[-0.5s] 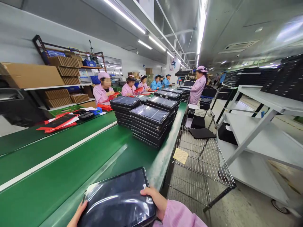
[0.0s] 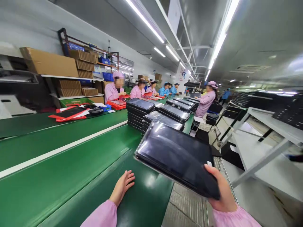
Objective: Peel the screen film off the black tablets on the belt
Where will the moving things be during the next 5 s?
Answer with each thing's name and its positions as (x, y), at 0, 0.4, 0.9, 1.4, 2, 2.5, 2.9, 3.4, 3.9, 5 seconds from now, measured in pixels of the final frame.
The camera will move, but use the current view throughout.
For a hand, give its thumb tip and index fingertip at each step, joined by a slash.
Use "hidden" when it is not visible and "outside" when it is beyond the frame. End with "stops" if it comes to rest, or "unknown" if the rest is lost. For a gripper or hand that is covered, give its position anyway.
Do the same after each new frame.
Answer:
black tablet with glossy film: (178, 158) (154, 181) (134, 181) (133, 178) (134, 178) (133, 178) (134, 176) stops
left hand: (125, 168)/(130, 168) (132, 153)/(137, 154) (121, 156)/(123, 154) stops

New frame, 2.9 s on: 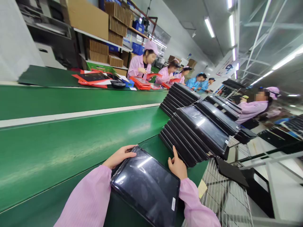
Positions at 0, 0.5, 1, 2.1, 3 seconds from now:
right hand: (171, 158)/(175, 146) (168, 153)/(170, 143) (168, 153)/(171, 143) (171, 154)/(174, 143) (180, 152)/(183, 140)

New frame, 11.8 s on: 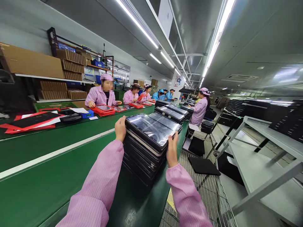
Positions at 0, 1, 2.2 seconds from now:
left hand: (123, 117)/(127, 122) (116, 163)/(112, 160) (77, 208)/(81, 197)
right hand: (171, 136)/(177, 131) (161, 167)/(163, 164) (144, 188)/(146, 185)

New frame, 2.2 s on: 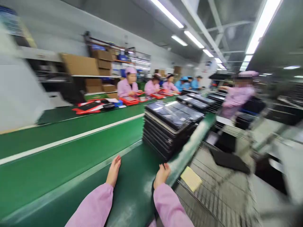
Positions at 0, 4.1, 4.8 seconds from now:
small stack of black tablets with wrinkled film: hidden (76, 200) (71, 183)
right hand: (162, 160)/(164, 159) (110, 153)/(109, 153) (99, 156)/(101, 151)

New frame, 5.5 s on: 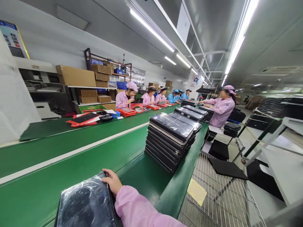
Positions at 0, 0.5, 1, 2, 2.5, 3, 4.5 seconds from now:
small stack of black tablets with wrinkled film: (86, 204) (83, 219) (84, 219) outside outside outside outside
right hand: (100, 174)/(100, 171) (101, 165)/(102, 162) (92, 161)/(94, 157) unknown

